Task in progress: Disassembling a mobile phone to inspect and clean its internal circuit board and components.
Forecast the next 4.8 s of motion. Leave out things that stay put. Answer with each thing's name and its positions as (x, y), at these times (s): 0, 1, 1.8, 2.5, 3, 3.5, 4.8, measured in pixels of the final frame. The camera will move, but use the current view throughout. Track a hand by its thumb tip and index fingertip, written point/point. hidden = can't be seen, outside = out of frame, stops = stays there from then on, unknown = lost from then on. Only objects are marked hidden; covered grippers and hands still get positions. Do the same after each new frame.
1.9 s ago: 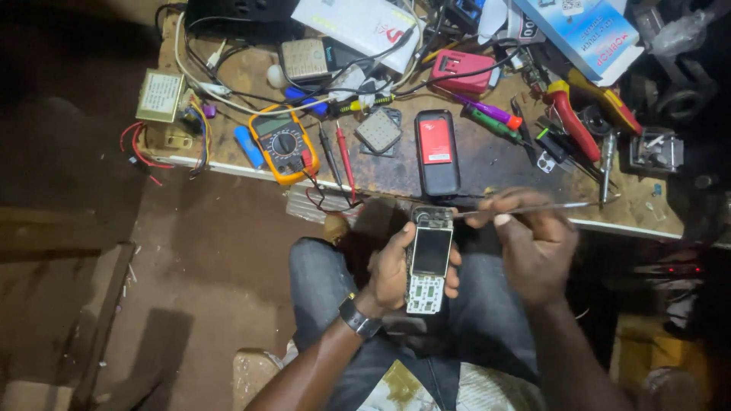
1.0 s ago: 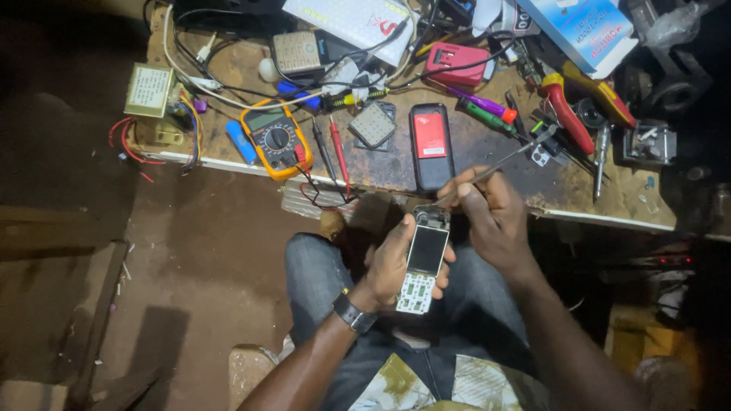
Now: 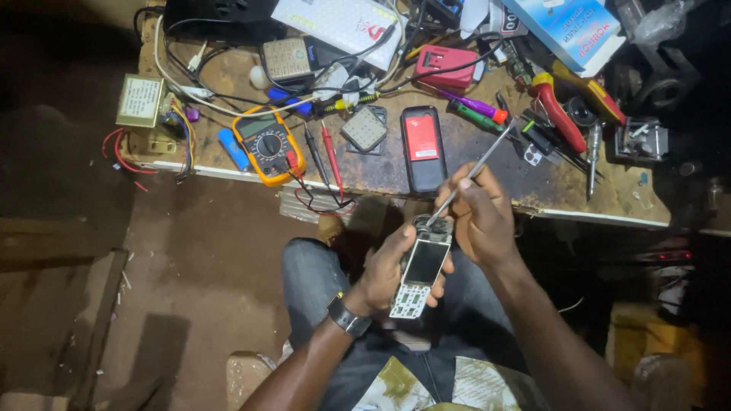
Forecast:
phone circuit board with screen: (421, 269) (424, 272) (408, 258) (415, 262) (414, 266) (413, 269) (416, 257)
dark phone inner frame: (431, 226) (434, 230) (406, 209) (411, 225) stops
thin metal pry tool: (471, 175) (482, 175) (451, 126) (458, 129) stops
left hand: (413, 225)/(445, 234) (417, 233)/(452, 229) (396, 211)/(429, 231) (412, 233)/(432, 230) (417, 236)/(436, 210) (417, 235)/(436, 215) (411, 236)/(425, 211)
right hand: (462, 181)/(456, 176) (465, 188)/(458, 182) (456, 149)/(458, 131) (421, 212)/(413, 218) (409, 217)/(413, 210) (406, 223)/(411, 215) (433, 206)/(429, 194)

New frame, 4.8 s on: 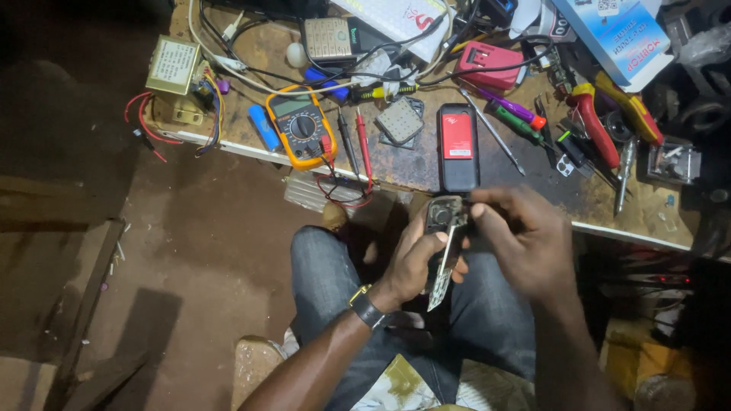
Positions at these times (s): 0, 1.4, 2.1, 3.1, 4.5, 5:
phone circuit board with screen: (445, 258) (444, 235) (480, 233) (559, 221) (635, 84) (465, 23)
dark phone inner frame: (439, 227) (420, 229) (429, 232) (470, 144) (476, 143) (476, 143)
white keypad membrane: (439, 291) hidden (484, 276) (557, 257) hidden hidden
left hand: (445, 236)/(458, 212) (408, 192)/(430, 213) (408, 193)/(445, 200) (459, 114)/(445, 104) (451, 1)/(416, 72) (570, 248)/(566, 237)
right hand: (475, 207)/(472, 195) (437, 251)/(456, 209) (479, 255)/(491, 205) (556, 233)/(561, 203) (624, 122)/(642, 63) (462, 73)/outside

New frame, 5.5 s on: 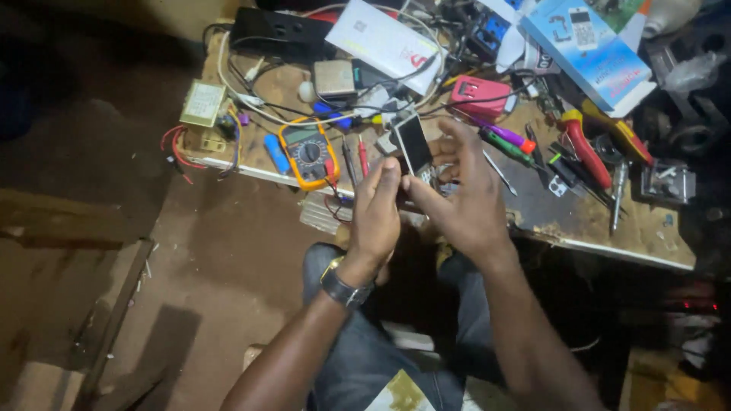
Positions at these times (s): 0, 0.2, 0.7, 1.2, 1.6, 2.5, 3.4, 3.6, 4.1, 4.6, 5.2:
phone circuit board with screen: (417, 154) (441, 176) (438, 187) (428, 188) (435, 193) (389, 170) (446, 209) (448, 208) (446, 206) (451, 208) (447, 204)
dark phone inner frame: (461, 163) (461, 163) (461, 163) (461, 163) (461, 163) (422, 153) stops
thin metal pry tool: (499, 174) (499, 174) (499, 174) (496, 132) (496, 125) (495, 109) stops
white keypad membrane: (429, 182) (457, 200) (453, 214) (439, 216) (446, 219) (397, 201) (446, 237) (447, 235) (442, 233) (446, 235) (447, 229)
black phone cover with red battery: (458, 168) (458, 168) (458, 168) (458, 168) (458, 168) (425, 155) stops
green screwdriver: (507, 147) (507, 147) (507, 147) (523, 122) (536, 101) stops
purple screwdriver with orange cap: (507, 135) (507, 135) (507, 135) (517, 112) (513, 106) stops
left hand: (393, 163)/(396, 193) (419, 174)/(417, 204) (422, 179)/(446, 163) (413, 177)/(437, 164) (419, 182)/(445, 168) (370, 166)/(403, 149) (432, 192)/(462, 196) (433, 194)/(463, 197) (431, 192)/(459, 197) (433, 193)/(465, 200) (431, 192)/(460, 189)
right hand: (410, 181)/(437, 124) (433, 199)/(470, 142) (491, 186)/(496, 172) (507, 157)/(511, 159) (505, 130)/(505, 129) (429, 172)/(432, 151) (473, 194)/(475, 172) (473, 186)/(472, 171) (471, 190)/(473, 164) (471, 191)/(475, 166) (435, 259)/(443, 240)

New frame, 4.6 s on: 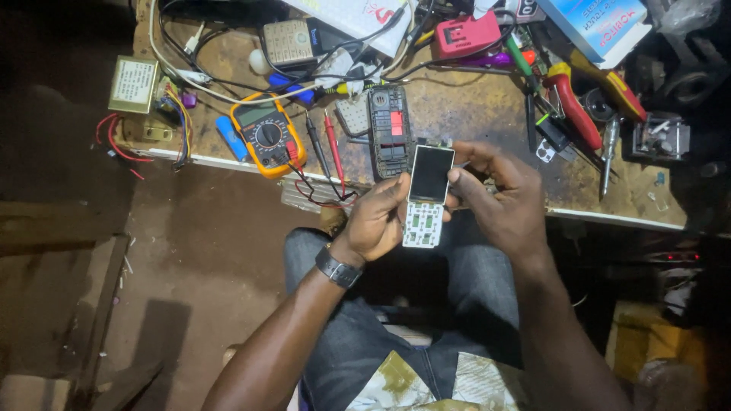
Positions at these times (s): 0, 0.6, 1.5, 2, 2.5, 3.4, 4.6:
phone circuit board with screen: (428, 192) (423, 187) (421, 184) (423, 184) (354, 145) (442, 195) (462, 180)
white keypad membrane: (424, 225) (424, 218) (423, 211) (433, 212) (439, 159) (392, 132) (392, 132)
left hand: (408, 175)/(444, 180) (404, 175)/(438, 168) (405, 170)/(436, 174) (407, 169)/(437, 173) (333, 141)/(374, 128) (450, 197)/(444, 174) (440, 199)/(447, 169)
right hand: (450, 172)/(452, 142) (413, 251)/(421, 230) (431, 229)/(432, 226) (451, 217)/(451, 222) (467, 165)/(464, 167) (466, 172)/(463, 157) (480, 158)/(473, 144)

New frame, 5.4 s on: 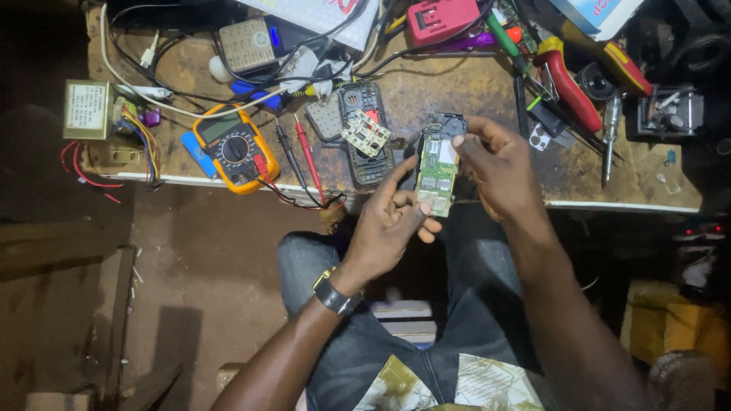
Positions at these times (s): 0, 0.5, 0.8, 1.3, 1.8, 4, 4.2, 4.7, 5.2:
phone circuit board with screen: (440, 166) (441, 162) (443, 154) (435, 136) stops
yellow toothbrush: hidden hidden hidden hidden hidden (513, 86) (505, 157) (487, 189) (469, 184)
left hand: (425, 209)/(414, 161) (426, 212)/(419, 183) (427, 215)/(424, 182) (431, 219)/(426, 178) (440, 220)/(449, 204) (424, 218)/(429, 190) (427, 219)/(433, 194) (436, 214)/(444, 183) (438, 216)/(445, 183)
right hand: (454, 139)/(451, 121) (452, 131)/(457, 109) (451, 126)/(454, 101) (440, 121)/(449, 86) (449, 132)/(454, 107) (577, 118)/(619, 117) (533, 196)/(556, 218) (522, 230)/(512, 199) (500, 226)/(491, 200)

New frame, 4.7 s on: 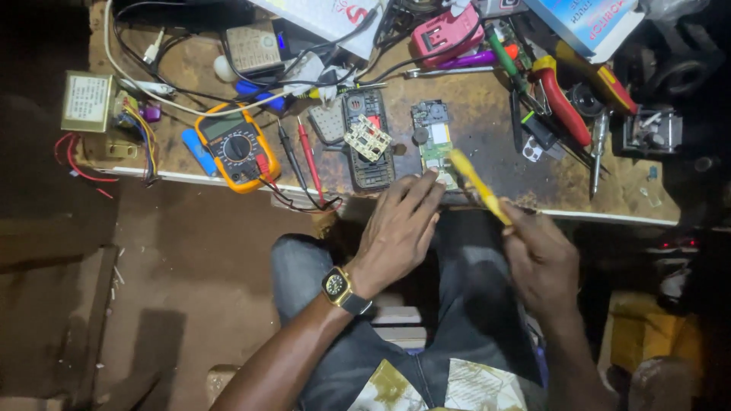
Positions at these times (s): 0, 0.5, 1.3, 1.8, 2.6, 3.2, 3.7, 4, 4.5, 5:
phone circuit board with screen: (435, 143) (435, 143) (435, 143) (435, 143) (454, 158) (450, 158) (451, 159) (452, 156) stops
yellow toothbrush: (484, 193) (468, 188) (465, 186) (510, 198) (500, 195) (499, 192) (490, 202) (506, 201) (494, 202) (478, 206)
left hand: (437, 215)/(445, 185) (438, 218)/(446, 185) (439, 215)/(445, 183) (407, 194)/(457, 161) (442, 173)/(471, 148) stops
right hand: (518, 234)/(509, 203) (496, 229)/(489, 203) (502, 222)/(492, 197) (531, 234)/(526, 211) (525, 243)/(521, 211) (532, 243)/(520, 212) (529, 250)/(515, 217) (530, 254)/(517, 221) (526, 250)/(516, 219) (511, 260)/(499, 228)

